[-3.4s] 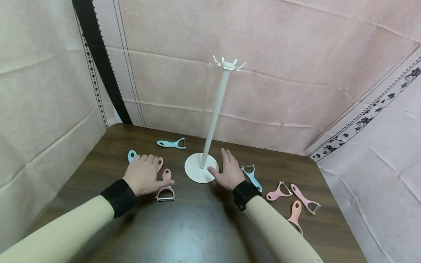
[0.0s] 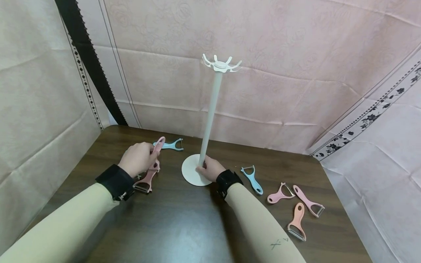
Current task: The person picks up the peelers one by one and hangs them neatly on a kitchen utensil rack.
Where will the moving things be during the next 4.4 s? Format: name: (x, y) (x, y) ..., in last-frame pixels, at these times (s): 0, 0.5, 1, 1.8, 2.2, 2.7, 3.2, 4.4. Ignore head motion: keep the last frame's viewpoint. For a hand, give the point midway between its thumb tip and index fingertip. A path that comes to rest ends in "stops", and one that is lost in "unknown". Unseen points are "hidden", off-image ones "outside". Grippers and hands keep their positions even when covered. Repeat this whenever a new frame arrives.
pink peeler: (158, 148) (174, 118) (200, 90) (209, 92) stops
left hand: (156, 155) (174, 123) (199, 98) (208, 96) (210, 97) (195, 115) (158, 164) (156, 176)

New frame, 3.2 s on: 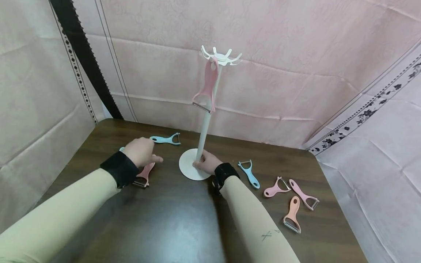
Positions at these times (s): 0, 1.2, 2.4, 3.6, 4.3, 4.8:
pink peeler: (145, 173) hidden (165, 146) (195, 72) (207, 53) (208, 53)
left hand: (155, 159) (153, 171) (158, 151) (192, 80) (202, 64) (204, 66)

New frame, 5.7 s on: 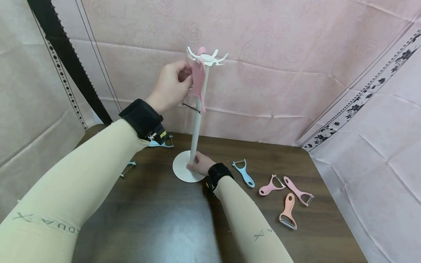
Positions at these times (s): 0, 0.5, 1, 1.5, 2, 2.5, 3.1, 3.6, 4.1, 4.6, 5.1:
left hand: (194, 74) (194, 78) (192, 80) (174, 88) (154, 123) (148, 144) (144, 146) (151, 145) (158, 146) (154, 146) (158, 148)

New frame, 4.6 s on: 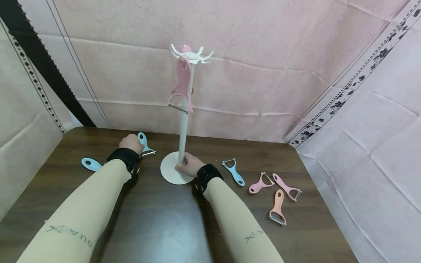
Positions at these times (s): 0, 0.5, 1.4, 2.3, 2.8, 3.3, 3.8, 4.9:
light blue peeler: (144, 145) (145, 143) (147, 128) (161, 75) (168, 68) (170, 69) (170, 68) (173, 74)
left hand: (140, 148) (144, 150) (142, 130) (160, 78) (166, 69) (169, 70) (165, 72) (123, 146)

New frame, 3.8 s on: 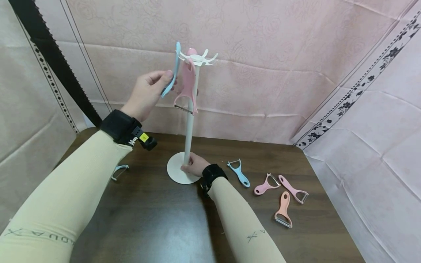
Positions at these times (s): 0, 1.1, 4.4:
light blue peeler: (118, 169) (118, 169) (123, 147)
left hand: (172, 75) (131, 145) (120, 157)

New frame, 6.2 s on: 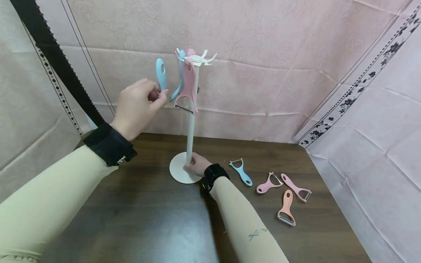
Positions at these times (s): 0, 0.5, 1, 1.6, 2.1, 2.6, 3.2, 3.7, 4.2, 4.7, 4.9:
light blue peeler: (162, 80) (165, 71) (171, 67) (173, 70) (178, 74) (178, 74) (178, 78) stops
left hand: (160, 93) (165, 85) (170, 80) (169, 83) (172, 89) (171, 91) (166, 99) (156, 116) (176, 140) (191, 159) (192, 161)
right hand: (185, 164) (185, 165) (185, 164) (185, 164) (186, 164) (186, 164) (186, 164) (187, 166) (210, 162) (242, 166) (244, 166)

